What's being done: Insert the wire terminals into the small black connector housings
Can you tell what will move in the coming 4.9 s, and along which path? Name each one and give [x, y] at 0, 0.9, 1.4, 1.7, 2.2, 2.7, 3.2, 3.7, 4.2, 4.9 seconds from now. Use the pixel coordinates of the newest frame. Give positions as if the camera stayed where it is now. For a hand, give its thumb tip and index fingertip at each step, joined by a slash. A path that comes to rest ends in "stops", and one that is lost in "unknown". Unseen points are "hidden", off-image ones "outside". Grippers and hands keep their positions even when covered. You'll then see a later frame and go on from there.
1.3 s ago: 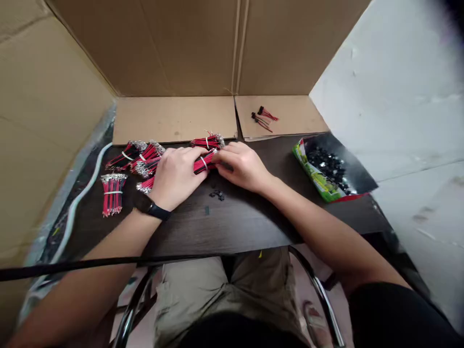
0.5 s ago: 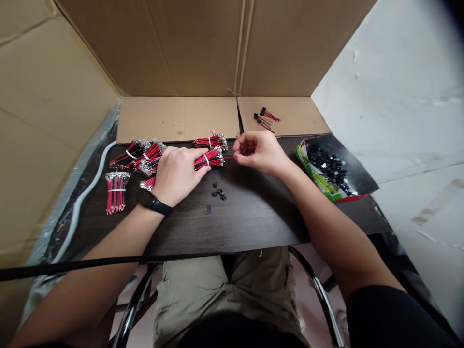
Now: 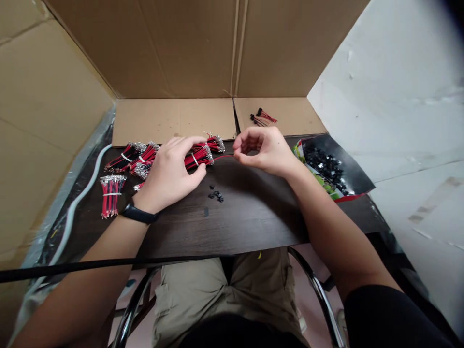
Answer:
red and black wire pair: [228, 156] [216, 167] [219, 168] [219, 167] [217, 166] [213, 159] [213, 157] [218, 151] [236, 146] [222, 159]
small black connector housing: [212, 187] [212, 187] [212, 187] [212, 187] [212, 187] [212, 187] [212, 187] [212, 187] [213, 187] [212, 159]
left hand: [203, 164]/[209, 143] [218, 158]/[219, 157] [219, 160]/[221, 159] [219, 160]/[221, 159] [216, 157]/[219, 157] [212, 152]/[211, 148] [213, 153]/[212, 148] [215, 155]/[216, 152] [212, 185]/[212, 186] [214, 160]/[214, 155]
right hand: [237, 158]/[237, 151] [216, 164]/[218, 152] [216, 155]/[218, 154] [216, 156]/[217, 155] [213, 156]/[213, 154] [206, 166]/[215, 168] [207, 162]/[210, 160] [216, 151]/[219, 155] [229, 140]/[231, 146] [221, 161]/[223, 166]

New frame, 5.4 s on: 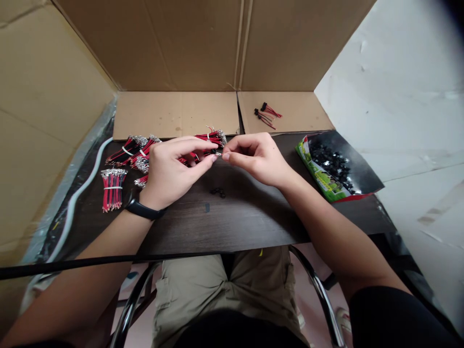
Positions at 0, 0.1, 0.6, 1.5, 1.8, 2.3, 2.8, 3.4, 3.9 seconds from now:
left hand: [215, 156]/[220, 147] [215, 156]/[221, 146] [215, 159]/[223, 147] [220, 161]/[216, 156] [222, 161]/[216, 158] [219, 158]/[214, 149] [220, 157]/[213, 149] [225, 153]/[222, 138] [222, 153]/[218, 147]
right hand: [223, 157]/[225, 162] [224, 156]/[225, 161] [225, 156]/[226, 162] [222, 159]/[224, 163] [218, 160]/[222, 166] [217, 151]/[225, 156] [215, 153]/[223, 158] [222, 140]/[228, 151] [222, 150]/[224, 158]

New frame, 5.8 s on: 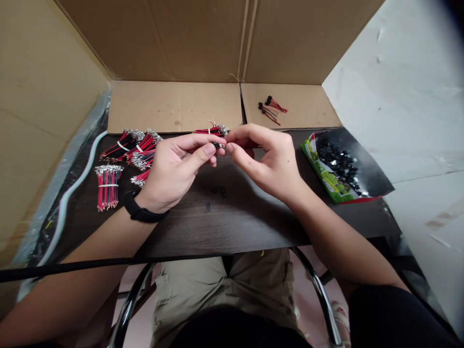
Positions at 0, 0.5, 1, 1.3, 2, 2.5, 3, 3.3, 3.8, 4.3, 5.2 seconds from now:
small black connector housing: [217, 146] [214, 145] [207, 147] [203, 148] [194, 150] [193, 151] hidden hidden hidden hidden hidden
left hand: [223, 146]/[226, 141] [218, 142]/[224, 140] [207, 140]/[203, 161] [219, 152]/[222, 151] [223, 149]/[224, 144] [220, 146]/[222, 144] stops
right hand: [227, 146]/[223, 147] [228, 139]/[230, 147] [228, 137]/[232, 147] [226, 138]/[228, 147] [222, 144]/[231, 159] [218, 144]/[225, 150] [222, 146]/[225, 151] [220, 145]/[226, 149] [219, 147]/[228, 150] stops

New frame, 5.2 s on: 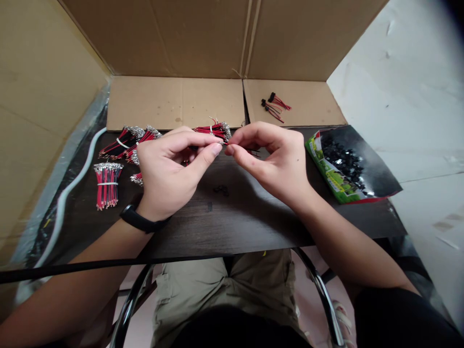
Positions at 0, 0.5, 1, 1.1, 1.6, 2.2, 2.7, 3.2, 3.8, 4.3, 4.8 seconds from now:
red and black wire pair: [226, 144] [240, 146] [240, 149] [228, 148] [232, 145] [226, 149] [225, 150] [226, 151] [226, 147] stops
small black connector housing: hidden hidden hidden hidden [208, 138] [212, 144] [217, 149] [221, 151] [222, 146] stops
left hand: [222, 142]/[227, 144] [222, 140]/[227, 144] [223, 145]/[228, 147] [215, 139]/[224, 144] [211, 122]/[212, 140] [216, 129]/[213, 145] [222, 136]/[220, 145] [229, 145]/[221, 145] [227, 148]/[224, 141] [223, 142]/[222, 140] [223, 143]/[223, 140]
right hand: [225, 148]/[232, 150] [230, 147]/[227, 152] [224, 149]/[225, 154] [223, 148]/[229, 155] [227, 139]/[234, 152] [219, 149]/[228, 158] [216, 150]/[228, 159] [228, 151]/[229, 161] [223, 145]/[227, 153] stops

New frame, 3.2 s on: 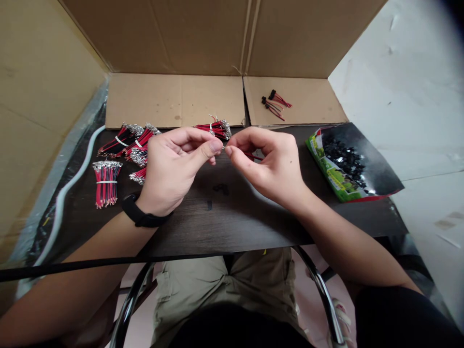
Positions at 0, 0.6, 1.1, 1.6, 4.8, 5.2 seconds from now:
red and black wire pair: [226, 148] [226, 144] [228, 142] [225, 141] [273, 109] [273, 109]
small black connector housing: [220, 148] [221, 143] [220, 142] [221, 142] [264, 102] [264, 102]
right hand: [227, 148]/[229, 158] [222, 142]/[227, 151] [226, 142]/[227, 149] [222, 143]/[228, 151] [220, 146]/[215, 143] [220, 148]/[219, 150]

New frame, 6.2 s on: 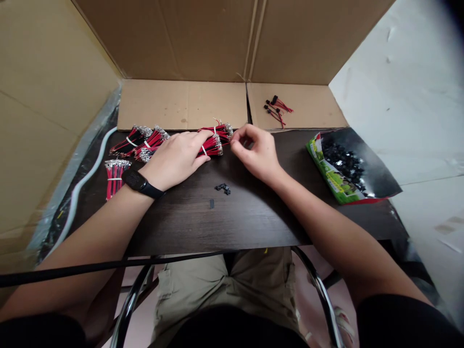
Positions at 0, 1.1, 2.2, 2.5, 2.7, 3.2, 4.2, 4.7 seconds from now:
banded bundle of red and black wires: [207, 147] [211, 146] [217, 150] [214, 148] [197, 131] [182, 130] [177, 142] [177, 142]
short black wire: hidden hidden hidden [241, 135] [259, 124] [233, 150] [235, 147] [235, 146]
banded bundle of red and black wires: [151, 178] [151, 178] [151, 178] [151, 178] [151, 178] [151, 178] [138, 172] hidden
left hand: [207, 156]/[214, 137] [212, 154]/[218, 133] [216, 154]/[220, 141] [212, 150]/[215, 140] [201, 132]/[200, 126] [187, 133]/[182, 123] [150, 171]/[137, 172] unknown
right hand: [235, 140]/[236, 144] [225, 147]/[225, 151] [231, 138]/[236, 143] [249, 130]/[254, 129] [263, 123]/[266, 116] [246, 147]/[248, 139] stops

